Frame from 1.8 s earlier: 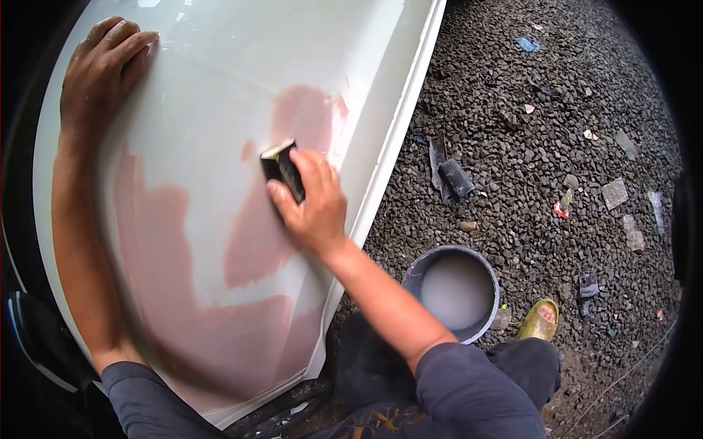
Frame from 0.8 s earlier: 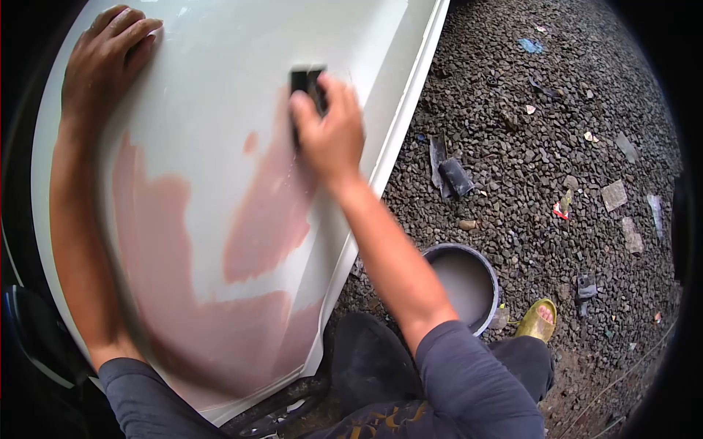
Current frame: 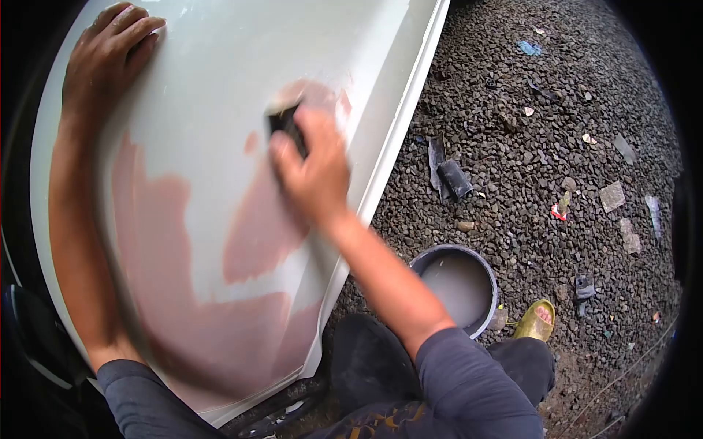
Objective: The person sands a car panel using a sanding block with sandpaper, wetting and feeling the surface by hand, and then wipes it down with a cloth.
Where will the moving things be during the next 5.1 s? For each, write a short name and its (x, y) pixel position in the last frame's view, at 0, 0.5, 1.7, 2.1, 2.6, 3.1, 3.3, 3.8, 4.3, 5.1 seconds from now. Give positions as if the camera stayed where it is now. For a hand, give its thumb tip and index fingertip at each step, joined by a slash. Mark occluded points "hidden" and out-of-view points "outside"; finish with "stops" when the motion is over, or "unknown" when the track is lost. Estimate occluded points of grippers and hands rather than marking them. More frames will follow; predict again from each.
black sanding block with sandpaper: (287, 128) (274, 167) (264, 155) (255, 152) (295, 92) (257, 131) (246, 152) (274, 124) (241, 184) (282, 115)
left hand: (142, 36)/(149, 21) (139, 39)/(152, 22) (142, 35)/(163, 12) (142, 38)/(160, 11) (143, 37)/(154, 30) stops
right hand: (279, 143)/(301, 116) (268, 184)/(286, 150) (258, 172)/(281, 140) (256, 164)/(273, 130) (287, 98)/(309, 75) (252, 153)/(266, 118) (249, 171)/(260, 136) (265, 149)/(278, 114) (246, 195)/(252, 160) (268, 124)/(289, 95)

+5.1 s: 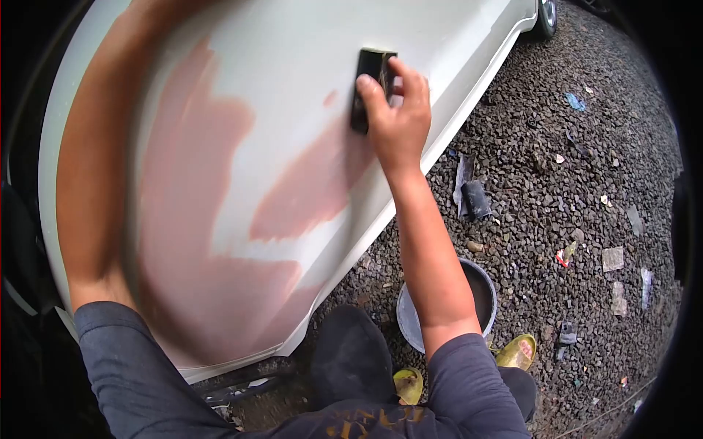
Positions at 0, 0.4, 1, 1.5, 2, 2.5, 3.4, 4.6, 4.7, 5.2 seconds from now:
black sanding block with sandpaper: (373, 82) (277, 176) (365, 79) (297, 126) (263, 176) (471, 152) (603, 176) (620, 204) stops
right hand: (358, 85)/(385, 66) (277, 197)/(290, 166) (356, 80)/(379, 72) (287, 148)/(315, 115) (266, 196)/(275, 157) (488, 142)/(493, 144) (637, 185)/(619, 167) (650, 216)/(634, 194) (654, 220)/(636, 192) (646, 213)/(632, 192)

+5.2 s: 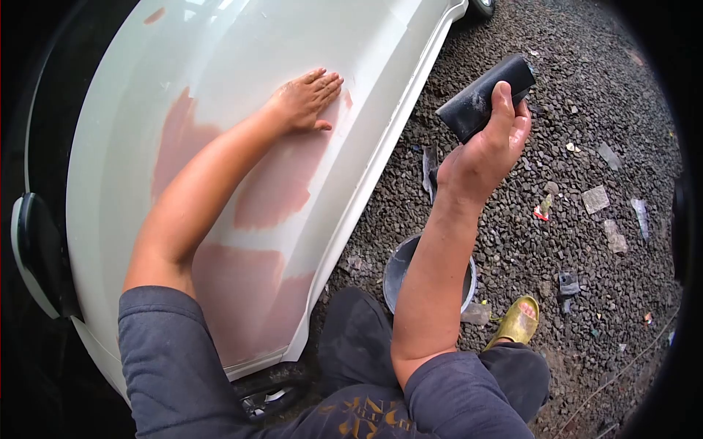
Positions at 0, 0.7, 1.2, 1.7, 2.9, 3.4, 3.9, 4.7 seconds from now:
black sanding block with sandpaper: (485, 98) (465, 95) (454, 98) (456, 95) (474, 172) (488, 175) (292, 178) (236, 350)
yellow cloth with dark edge: hidden hidden hidden (376, 306) (397, 274) (356, 7) hidden hidden
left hand: (331, 125)/(338, 83) (265, 156)/(276, 108) (228, 192)/(224, 138) (245, 258)/(224, 217) (414, 265)/(425, 267) (470, 92)/(445, 110) (79, 85)/(100, 63) (41, 167)/(48, 149)
right hand: (506, 84)/(506, 85) (487, 81)/(487, 80) (470, 82)/(470, 85) (472, 86)/(465, 84) (471, 156)/(479, 162) (487, 182)/(475, 181) (279, 147)/(317, 157) (222, 341)/(255, 339)

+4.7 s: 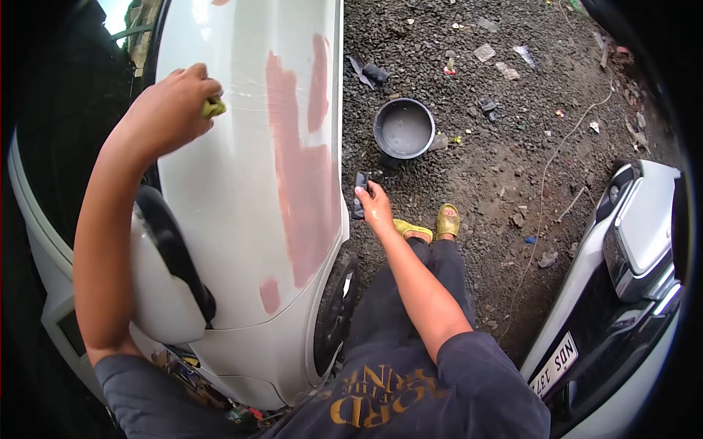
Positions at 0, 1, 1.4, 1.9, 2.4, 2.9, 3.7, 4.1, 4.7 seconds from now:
black sanding block with sandpaper: (360, 194) (307, 213) (305, 209) (306, 172) (313, 141) (307, 171) (308, 152) (308, 159) (310, 153)
yellow cloth with dark edge: (212, 108) (234, 227) (215, 227) (217, 225) (220, 223) (217, 225) stops
left hand: (198, 116)/(209, 94) (233, 222)/(222, 207) (215, 219)/(207, 199) (220, 216)/(210, 198) stops
right hand: (356, 188)/(363, 183) (306, 224)/(310, 207) (305, 218)/(308, 202) (306, 187)/(310, 171) (310, 161)/(315, 144) (307, 186)/(312, 170) (309, 168)/(313, 153) (308, 175)/(312, 159) (309, 169)/(316, 154)

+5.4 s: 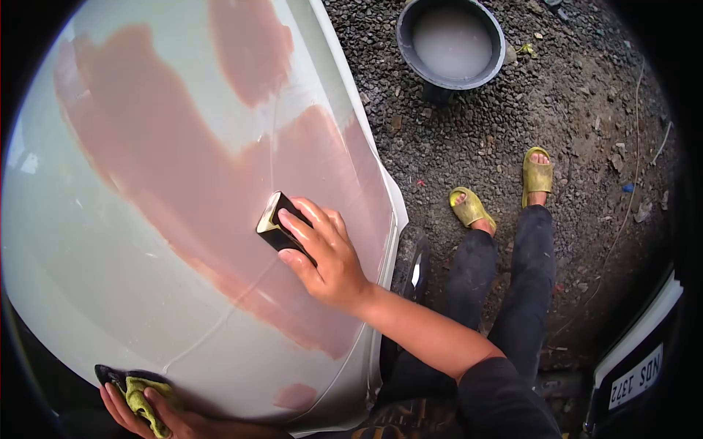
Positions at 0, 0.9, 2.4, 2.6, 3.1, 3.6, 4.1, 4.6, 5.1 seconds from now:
black sanding block with sandpaper: (282, 224) (279, 108) (301, 196) (294, 118) (302, 172) (320, 205) (335, 221) (326, 178) (312, 140)
yellow cloth with dark edge: (145, 402) (144, 400) (142, 394) (144, 396) (148, 395) (162, 391) (140, 395) (145, 396) (148, 401)
left hand: (136, 391)/(104, 382) (134, 390)/(104, 382) (133, 389)/(105, 380) (133, 391)/(105, 382) (138, 386)/(110, 380) (159, 385)/(131, 390) (138, 386)/(113, 390) (148, 383)/(117, 396) (147, 385)/(120, 404)
right hand: (283, 252)/(281, 212) (282, 135)/(285, 101) (308, 225)/(309, 191) (295, 143)/(303, 113) (301, 194)/(309, 155) (324, 223)/(320, 191) (333, 235)/(331, 203) (321, 186)/(322, 154) (308, 141)/(311, 113)

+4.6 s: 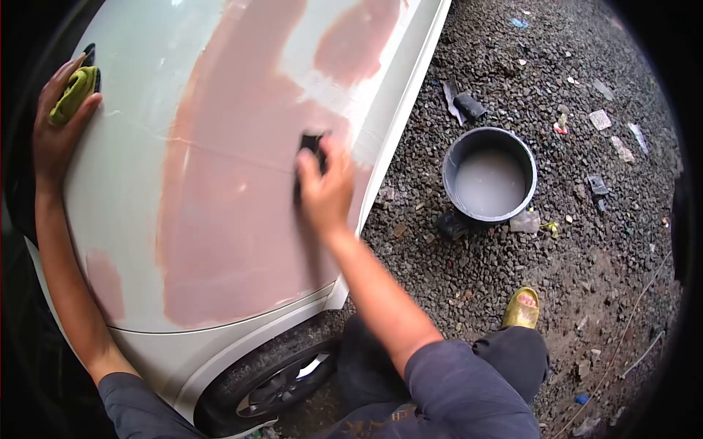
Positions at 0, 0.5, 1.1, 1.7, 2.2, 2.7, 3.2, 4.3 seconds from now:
black sanding block with sandpaper: (311, 159) (327, 124) (304, 171) (295, 159) (321, 111) (300, 135) (254, 167) (336, 145)
yellow cloth with dark edge: (75, 93) (74, 92) (75, 91) (74, 90) (75, 90) (75, 90) (75, 92) (226, 43)
left hand: (84, 96)/(78, 60) (85, 89)/(76, 59) (94, 93)/(81, 56) (89, 87)/(81, 58) (86, 85)/(80, 57) (87, 86)/(81, 58) (88, 88)/(82, 58) (221, 47)/(236, 21)
right hand: (302, 158)/(324, 143) (324, 118)/(343, 109) (295, 171)/(319, 155) (287, 161)/(309, 137) (318, 105)/(334, 97) (293, 136)/(311, 117) (253, 190)/(263, 157) (323, 155)/(347, 130)

